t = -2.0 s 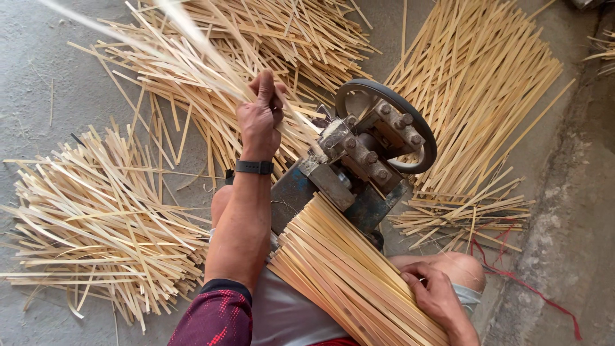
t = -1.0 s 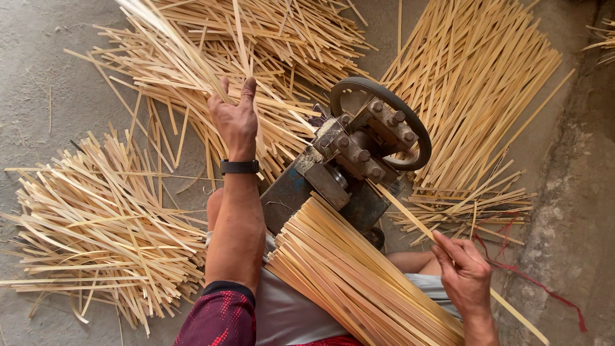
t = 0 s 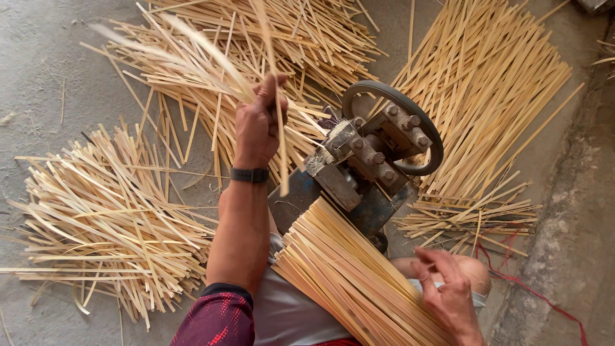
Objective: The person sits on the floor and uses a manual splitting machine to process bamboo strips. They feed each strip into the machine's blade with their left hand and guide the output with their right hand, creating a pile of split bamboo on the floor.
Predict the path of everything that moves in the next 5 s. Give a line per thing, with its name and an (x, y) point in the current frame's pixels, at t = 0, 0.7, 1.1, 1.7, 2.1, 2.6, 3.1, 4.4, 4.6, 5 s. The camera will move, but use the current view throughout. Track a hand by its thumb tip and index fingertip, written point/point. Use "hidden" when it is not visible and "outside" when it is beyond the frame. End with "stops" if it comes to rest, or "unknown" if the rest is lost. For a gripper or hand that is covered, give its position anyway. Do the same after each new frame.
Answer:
bunch of thin split bamboo strips: (216, 67) (311, 65) (228, 66) (283, 71) (277, 66) (178, 65) (188, 43) (218, 71) (290, 89) (126, 113)
flat bamboo strip: (275, 86) (484, 256) (483, 263) (396, 195) (294, 76) hidden hidden hidden hidden hidden
flat bamboo strip: hidden hidden hidden hidden hidden (427, 286) (473, 270) (275, 97) (354, 125) (512, 102)
left hand: (267, 82)/(281, 84) (312, 115)/(334, 112) (277, 88)/(289, 93) (321, 96)/(326, 105) (314, 88)/(325, 92) (235, 69)/(253, 71) (256, 69)/(264, 91) (262, 90)/(285, 93) (335, 154)/(348, 162) (163, 183)/(173, 167)
right hand: (414, 264)/(417, 248) (470, 248)/(474, 235) (463, 252)/(466, 245) (434, 239)/(439, 229) (402, 279)/(403, 271) (419, 277)/(420, 272) (446, 249)/(446, 243) (406, 234)/(412, 213) (365, 197)/(378, 161) (485, 205)/(476, 188)

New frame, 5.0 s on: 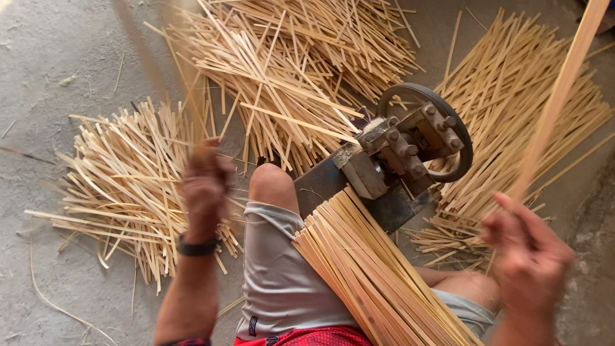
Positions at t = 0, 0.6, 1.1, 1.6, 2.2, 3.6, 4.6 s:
flat bamboo strip: (548, 120) (480, 289) (344, 122) (294, 59) (300, 50) (326, 64) (320, 65)
flat bamboo strip: hidden hidden hidden (433, 292) (454, 292) (411, 193) (451, 242)
left hand: (207, 155)/(216, 142) (222, 138)/(217, 133) (336, 96)/(318, 100) (295, 75)/(306, 70) (299, 70)/(312, 69) (355, 95)/(358, 98) (354, 97)/(352, 100)
right hand: (509, 216)/(502, 199) (499, 306)/(502, 307) (430, 272)/(428, 261) (430, 289)/(432, 283) (459, 297)/(461, 292) (436, 237)/(439, 232) (437, 238)/(447, 225)

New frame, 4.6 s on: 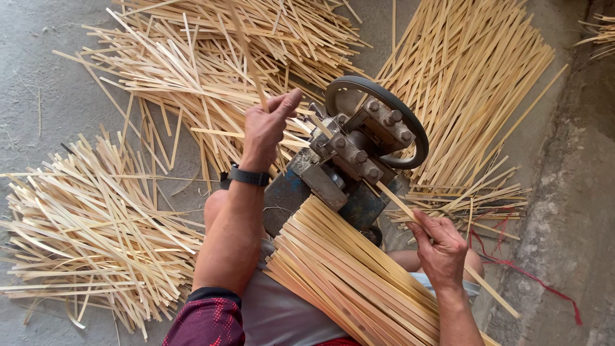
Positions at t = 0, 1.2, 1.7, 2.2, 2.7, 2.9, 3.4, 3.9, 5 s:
flat bamboo strip: (252, 67) (523, 224) (209, 59) (261, 63) (181, 57) (183, 69) (512, 226) (224, 87) (222, 70)
flat bamboo strip: (423, 226) (503, 204) (462, 256) (331, 133) (248, 80) (230, 72) (493, 206) (460, 248) hidden
left hand: (295, 97)/(297, 97) (451, 262)/(448, 255) (264, 78)/(276, 82) (303, 97)/(309, 95) (230, 67)/(246, 57) (220, 72)/(244, 64) (437, 261)/(432, 264) (272, 109)/(295, 113) (269, 92)/(279, 97)
right hand: (409, 224)/(417, 210) (535, 186)/(509, 174) (466, 257)/(460, 256) (421, 226)/(424, 225) (395, 258)/(399, 245) (392, 261)/(394, 251) (494, 210)/(485, 200) (498, 275)/(494, 270) (412, 268)/(411, 264)

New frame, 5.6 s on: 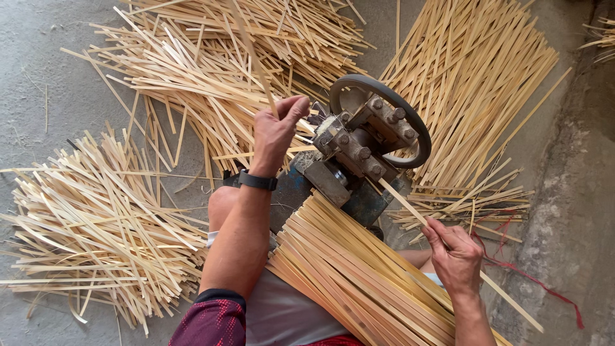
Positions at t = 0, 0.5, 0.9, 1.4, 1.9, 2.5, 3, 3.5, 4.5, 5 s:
flat bamboo strip: (258, 65) (264, 67) (231, 84) (475, 145) (232, 67) (239, 68) (250, 68) (254, 67) (179, 66) (492, 214)
flat bamboo strip: (442, 240) (290, 76) (285, 113) (554, 218) (468, 250) (382, 182) hidden hidden hidden hidden
flat bamboo strip: hidden hidden hidden hidden hidden hidden (428, 270) (464, 257) (262, 109) (559, 233)
left hand: (304, 103)/(305, 100) (304, 89)/(307, 82) (275, 89)/(294, 86) (419, 202)/(430, 205) (283, 92)/(292, 96) (290, 95)/(294, 99) (295, 92)/(298, 96) (296, 93)/(300, 97) (242, 79)/(261, 74) (435, 237)/(443, 231)
right hand: (424, 229)/(429, 216) (415, 231)/(417, 221) (423, 234)/(429, 211) (545, 241)/(524, 243) (478, 259)/(475, 254) (442, 238)/(445, 232) (417, 264)/(415, 260) (458, 253)/(460, 244) (422, 240)/(431, 221) (564, 236)/(539, 233)

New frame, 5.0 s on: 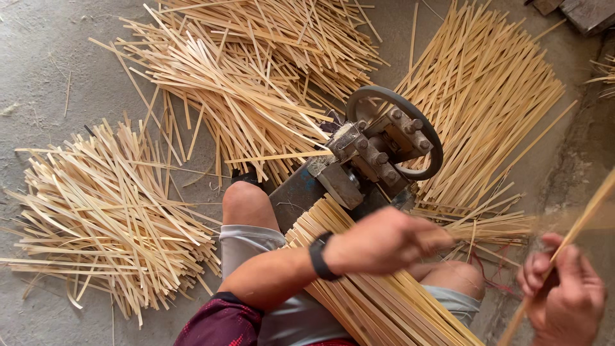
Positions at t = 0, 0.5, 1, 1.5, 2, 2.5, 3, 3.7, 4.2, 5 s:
flat bamboo strip: (500, 226) (247, 52) (291, 58) (221, 69) (262, 67) (278, 71) (159, 37) (263, 72) (279, 94) (206, 68)
flat bamboo strip: (562, 250) (453, 259) (366, 166) outside (282, 51) (296, 65) (194, 13) hidden hidden hidden
flat bamboo strip: hidden hidden hidden (402, 268) (456, 263) (395, 195) (257, 80) (505, 246) (428, 231) (243, 46)
left hand: (443, 246)/(451, 240) (303, 98)/(308, 104) (330, 109)/(337, 118) (279, 90)/(292, 90) (303, 93)/(302, 104) (325, 101)/(328, 108) (244, 54)/(261, 56) (307, 89)/(335, 93) (317, 104)/(319, 102) (254, 73)/(271, 72)
right hand: (567, 253)/(542, 249) (458, 262)/(458, 260) (426, 241)/(429, 240) (426, 284)/(429, 284) (448, 259)/(454, 249) (428, 241)/(433, 231) (429, 236)/(434, 218) (526, 279)/(515, 281) (450, 251)/(452, 248) (407, 278)/(407, 272)

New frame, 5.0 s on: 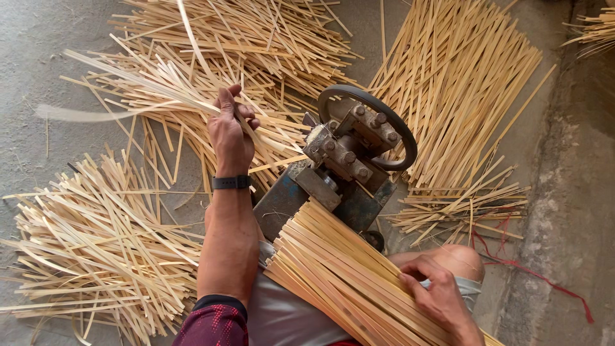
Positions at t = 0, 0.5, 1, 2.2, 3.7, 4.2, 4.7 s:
flat bamboo strip: (173, 94) (186, 92) (220, 83) (402, 190) (234, 104) (318, 90) (279, 107)
flat bamboo strip: (207, 67) (229, 69) hidden hidden hidden hidden hidden
flat bamboo strip: (408, 279) (449, 263) (462, 259) (483, 143) (254, 113) (387, 106) (487, 238)
left hand: (221, 92)/(239, 88) (245, 93)/(258, 99) (278, 106)/(284, 113) (419, 223)/(426, 221) (277, 113)/(281, 117) (322, 151)/(339, 158) (297, 125)/(319, 124)
right hand: (404, 274)/(404, 267) (440, 264)/(442, 253) (428, 232)/(427, 230) (450, 181)/(445, 156) (394, 263)/(394, 255) (421, 225)/(443, 203) (455, 233)/(463, 214)

